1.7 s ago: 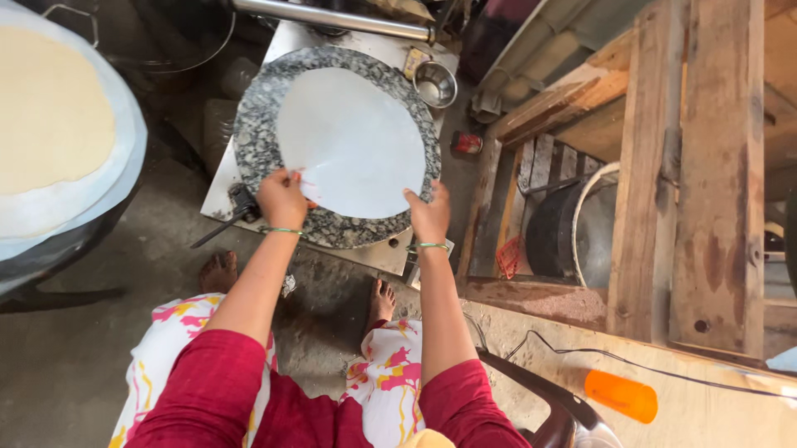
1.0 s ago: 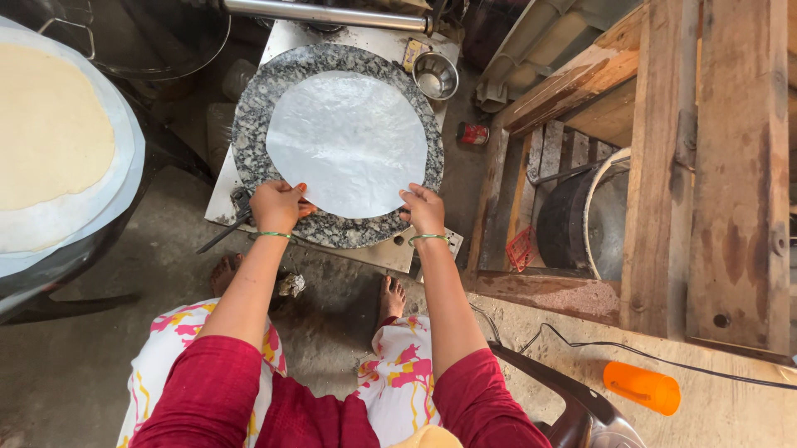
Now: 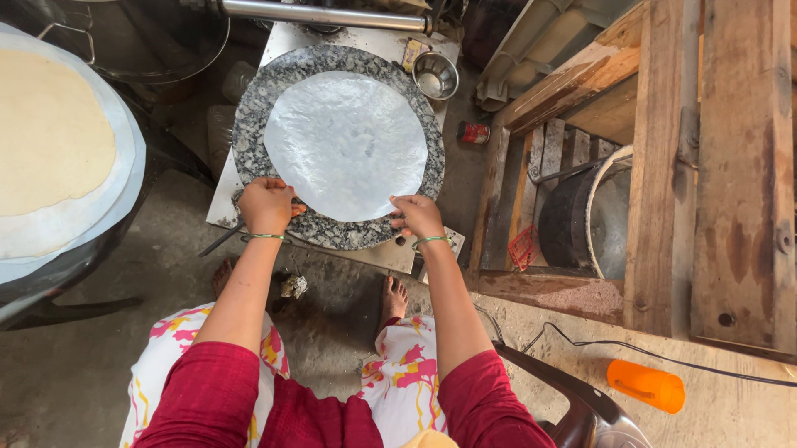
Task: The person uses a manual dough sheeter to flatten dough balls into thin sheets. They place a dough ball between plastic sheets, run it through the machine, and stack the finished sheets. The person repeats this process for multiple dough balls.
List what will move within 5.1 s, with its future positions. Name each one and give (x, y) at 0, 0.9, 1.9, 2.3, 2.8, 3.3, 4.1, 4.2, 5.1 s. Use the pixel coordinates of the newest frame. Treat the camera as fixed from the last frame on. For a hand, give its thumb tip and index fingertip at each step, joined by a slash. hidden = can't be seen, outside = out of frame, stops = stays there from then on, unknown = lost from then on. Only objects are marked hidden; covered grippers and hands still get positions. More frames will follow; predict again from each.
small steel bowl: (435, 76) (435, 76) (435, 76) (435, 76) (435, 76) (418, 74) (425, 77) (442, 76) (431, 82)
left hand: (290, 187)/(286, 186) (295, 191)/(294, 197) (293, 195)/(294, 201) (302, 181)/(274, 174) (314, 179)/(292, 175) (321, 182)/(299, 178) (306, 165)/(286, 173) (308, 166)/(288, 174) (327, 203)/(313, 202)
right hand: (394, 197)/(392, 202) (392, 195)/(391, 204) (399, 196)/(396, 204) (455, 137)/(452, 146) (445, 84)/(448, 98) (439, 101)/(446, 113) (439, 107)/(441, 111) (450, 109)/(449, 114) (353, 161)/(362, 121)

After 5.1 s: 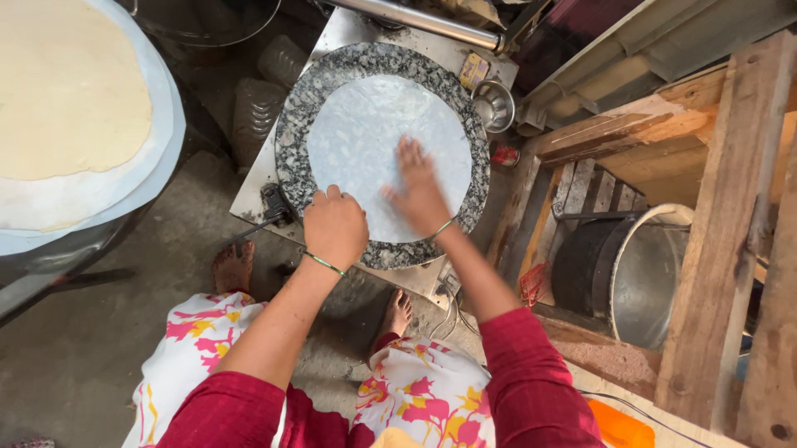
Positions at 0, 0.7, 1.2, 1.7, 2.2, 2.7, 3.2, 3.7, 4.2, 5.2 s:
dough ball: hidden hidden hidden hidden hidden outside outside (441, 179) (378, 153) (379, 140)
left hand: (360, 215)/(346, 210) (349, 214)/(344, 210) (348, 205)/(344, 202) (334, 212)/(324, 194) (358, 255)/(356, 255) (343, 255)/(340, 254) (353, 230)/(341, 224) (358, 202)/(347, 192) (364, 204)/(348, 185) (365, 200)/(349, 193)
right hand: (393, 174)/(411, 134) (403, 183)/(422, 145) (376, 190)/(398, 155) (576, 437)/(561, 425) outside outside outside (400, 184)/(441, 160) (357, 143)/(401, 106) (371, 130)/(391, 95)

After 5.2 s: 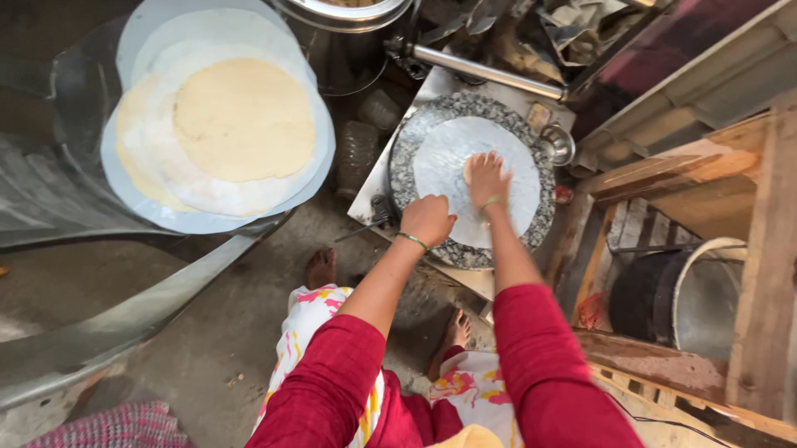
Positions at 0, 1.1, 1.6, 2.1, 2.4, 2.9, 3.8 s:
round translucent plastic sheet: (202, 44) (202, 44) (200, 27) (463, 14) (543, 225) (527, 231) (511, 193)
round whitish plastic sheet: hidden hidden (192, 13) (480, 5) (556, 227) (538, 234) (533, 236)
left hand: (456, 217)/(441, 212) (448, 210)/(435, 207) (443, 183)/(431, 193) (428, 183)/(422, 186) (423, 185)/(420, 180) (518, 304)/(528, 265) (455, 205)/(464, 194)
right hand: (464, 163)/(480, 137) (355, 81)/(375, 96) (253, 2)/(264, 1) (537, 78)/(533, 95) (606, 278)/(600, 266) (571, 266)/(560, 257) (541, 274)/(544, 260)

